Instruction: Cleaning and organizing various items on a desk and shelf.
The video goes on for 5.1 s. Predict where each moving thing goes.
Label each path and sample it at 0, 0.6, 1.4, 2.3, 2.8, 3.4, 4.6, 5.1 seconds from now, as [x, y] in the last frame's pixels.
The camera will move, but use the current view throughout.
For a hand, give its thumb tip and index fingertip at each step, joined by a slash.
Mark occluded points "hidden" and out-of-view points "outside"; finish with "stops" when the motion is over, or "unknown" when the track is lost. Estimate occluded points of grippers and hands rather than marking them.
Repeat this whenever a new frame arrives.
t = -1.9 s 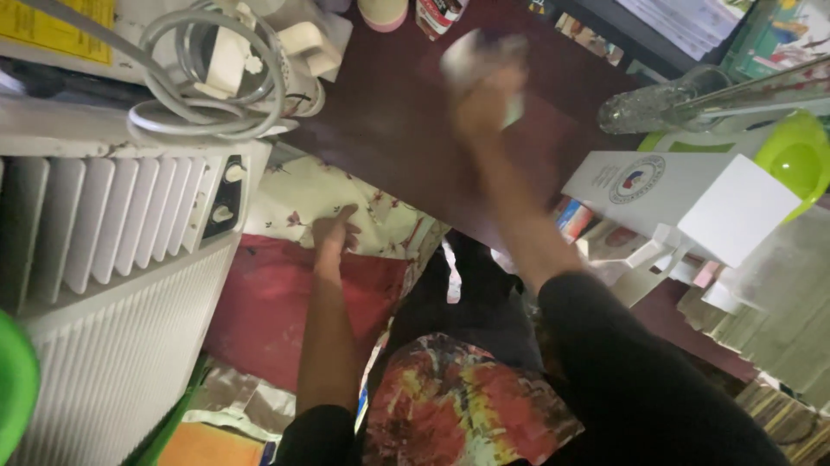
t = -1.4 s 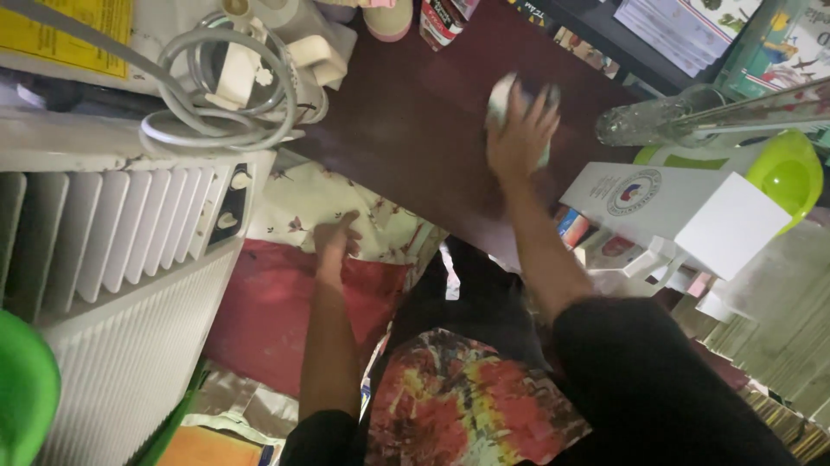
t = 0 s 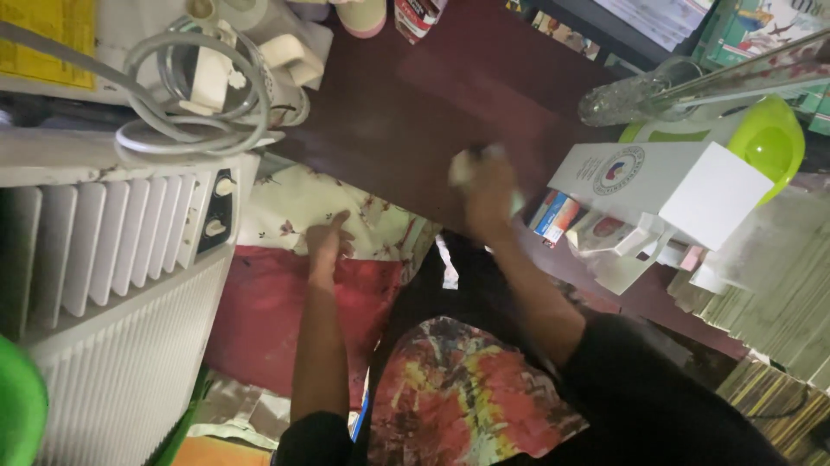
round patchwork cleaning rag: [480, 175] [463, 59] [459, 292] [552, 350] [616, 317] [615, 255] [544, 362] [528, 362]
Minute Maid juice pouch: [418, 18] [411, 19] [421, 246] [495, 269] [543, 280] [521, 268] [476, 266] [475, 254]
left hand: [346, 211]/[350, 235] [347, 216]/[350, 240] [448, 274]/[414, 233] [502, 336]/[580, 259] [581, 316]/[570, 260] [560, 314]/[556, 276] [487, 315]/[501, 250] [492, 287]/[498, 261]
right hand: [468, 185]/[472, 160] [422, 11]/outside [458, 264]/[450, 254] [554, 371]/[566, 354] [628, 313]/[644, 301] [612, 258]/[627, 230] [530, 348]/[538, 325] [515, 342]/[525, 328]

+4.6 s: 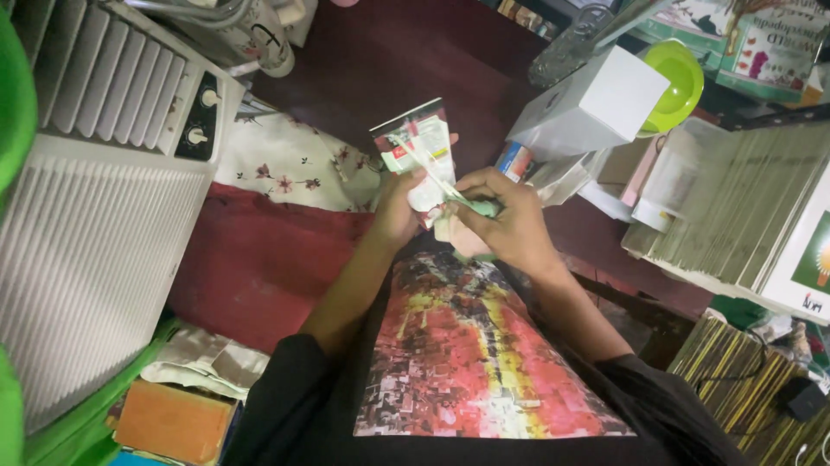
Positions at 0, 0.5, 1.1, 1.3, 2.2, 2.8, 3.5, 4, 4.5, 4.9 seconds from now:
round patchwork cleaning rag: [467, 220] [453, 218] [455, 210] [467, 133] [526, 122] [601, 93] [559, 93] [481, 97] [467, 146] [479, 159]
Minute Maid juice pouch: [419, 158] [421, 156] [421, 150] [426, 162] [478, 165] [516, 160] [479, 144] [414, 140] [429, 146] [438, 161]
left hand: [419, 176]/[435, 132] [427, 164]/[436, 150] [430, 167]/[428, 147] [440, 176]/[433, 154] [493, 199]/[487, 174] [524, 190]/[514, 164] [499, 179]/[483, 153] [428, 169]/[413, 145] [445, 179]/[425, 148] [461, 190]/[446, 155]
right hand: [455, 207]/[461, 188] [443, 201]/[450, 187] [466, 175]/[472, 167] [467, 177]/[493, 133] [525, 109]/[540, 109] [618, 63]/[594, 62] [515, 106]/[529, 93] [473, 88]/[477, 67] [441, 157]/[459, 121] [454, 176]/[463, 149]

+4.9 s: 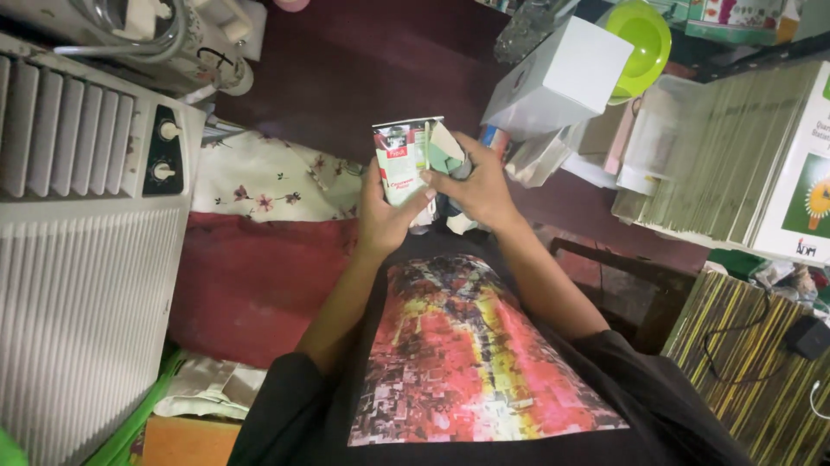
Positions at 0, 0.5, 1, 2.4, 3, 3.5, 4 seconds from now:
round patchwork cleaning rag: [446, 158] [464, 144] [421, 160] [442, 146] [447, 149] [464, 172] [679, 213]
Minute Maid juice pouch: [405, 166] [400, 165] [395, 168] [399, 178] [402, 181] [422, 191] [601, 214]
left hand: [432, 192]/[412, 159] [403, 187]/[391, 160] [416, 195]/[398, 167] [425, 202]/[406, 165] [418, 201]/[407, 172] [442, 191]/[438, 176] [610, 216]/[614, 198]
right hand: [424, 179]/[429, 150] [442, 151]/[447, 129] [409, 181]/[409, 154] [414, 165]/[423, 136] [420, 161]/[422, 134] [441, 175]/[449, 168] [671, 203]/[685, 189]

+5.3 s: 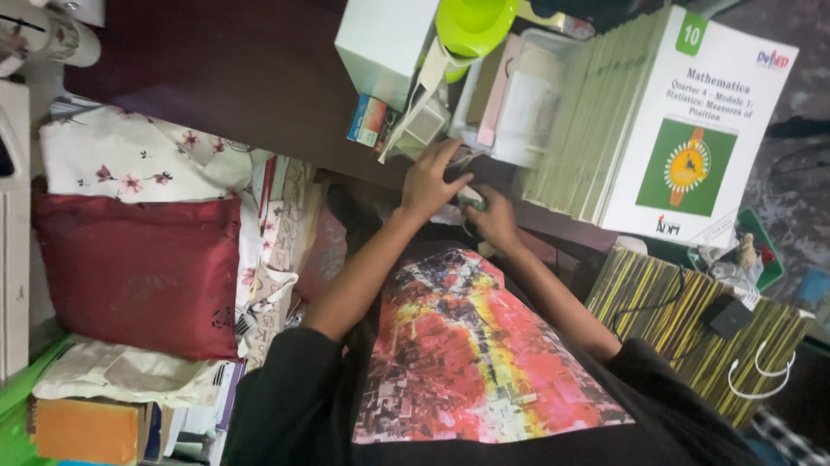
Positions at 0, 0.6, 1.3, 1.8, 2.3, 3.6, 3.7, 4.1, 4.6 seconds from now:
round patchwork cleaning rag: [472, 202] [374, 221] [194, 60] outside [69, 79] [180, 69] [207, 62] [217, 64] [239, 6]
Minute Maid juice pouch: [462, 160] [427, 150] hidden hidden hidden hidden hidden hidden hidden
pink and teal leaf-patterned box: hidden hidden outside outside outside outside outside outside [137, 66]
left hand: [468, 174]/[459, 138] [323, 201]/[336, 208] [48, 169]/[73, 172] [86, 171]/[92, 175] [83, 172]/[90, 174] outside outside outside [104, 59]/[41, 26]
right hand: [464, 207]/[470, 187] [379, 235]/[369, 214] [188, 93]/[172, 53] outside [64, 119]/[32, 95] [158, 86]/[157, 43] [159, 87]/[160, 43] [176, 95]/[180, 52] [219, 9]/outside

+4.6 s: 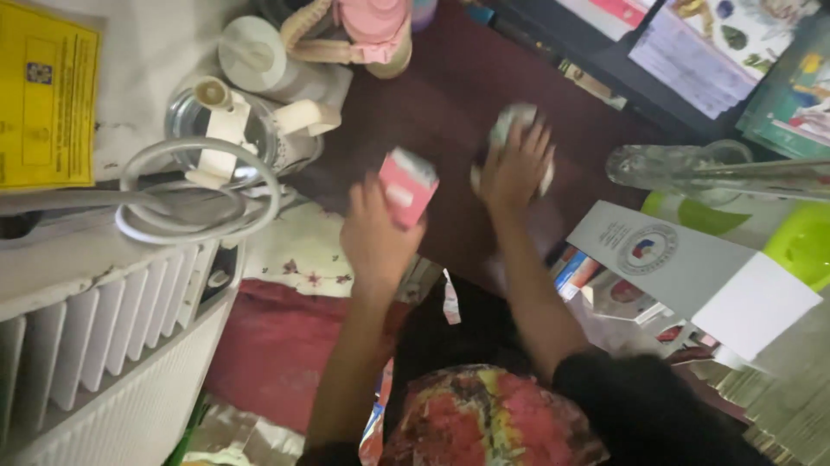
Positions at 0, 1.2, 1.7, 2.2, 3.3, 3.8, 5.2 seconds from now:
round patchwork cleaning rag: [519, 145] [518, 85] [443, 90] [353, 184] [420, 187] [397, 128] [486, 417]
pink and teal leaf-patterned box: [406, 188] [367, 281] [362, 295] [365, 301] [370, 290] [350, 291] [415, 315]
left hand: [420, 213]/[373, 170] [386, 305]/[334, 283] [383, 318]/[327, 301] [388, 321]/[336, 308] [391, 311]/[348, 300] [375, 310]/[318, 295] [338, 342]/[402, 298]
right hand: [495, 141]/[522, 116] [498, 71]/[522, 45] [416, 90]/[421, 49] [327, 212]/[317, 171] [395, 212]/[399, 174] [377, 141]/[393, 104] [482, 427]/[482, 354]

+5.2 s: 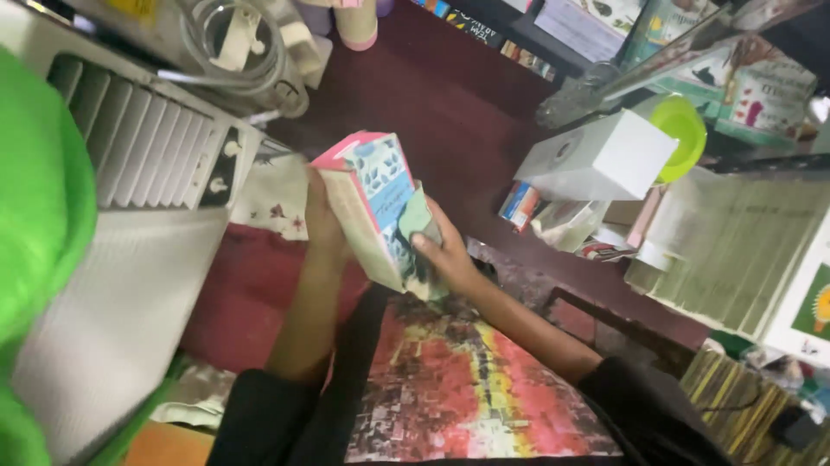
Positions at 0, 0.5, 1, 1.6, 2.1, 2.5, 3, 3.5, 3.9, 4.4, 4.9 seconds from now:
round patchwork cleaning rag: [420, 239] [465, 167] [508, 219] [524, 241] [497, 248] [450, 246] [432, 242] [436, 220] [434, 154] [435, 153] [459, 156]
pink and teal leaf-patterned box: [372, 207] [443, 211] [471, 191] [492, 197] [461, 209] [408, 213] [390, 208] [398, 189] [403, 151] [407, 140] [410, 138]
clear plastic container: [674, 223] [674, 223] [674, 223] [707, 212] [677, 215] [685, 198] [696, 182] [701, 183] [681, 184] [686, 182] [672, 193]
left hand: [306, 172]/[353, 150] [445, 208]/[406, 158] [517, 227]/[482, 171] [528, 240]/[508, 198] [499, 248]/[474, 204] [445, 245]/[424, 206] [421, 241]/[400, 203] [435, 221]/[383, 185] [427, 167]/[387, 150] [431, 169]/[380, 137] [427, 190]/[374, 169]
right hand: [415, 237]/[414, 195] [479, 163]/[476, 116] [545, 210]/[525, 156] [682, 219]/[693, 211] [643, 219]/[650, 194] [633, 208]/[641, 175] [644, 202]/[660, 169] [634, 175]/[661, 145] [642, 190]/[654, 160] [656, 175]/[676, 152] [631, 189]/[659, 174]

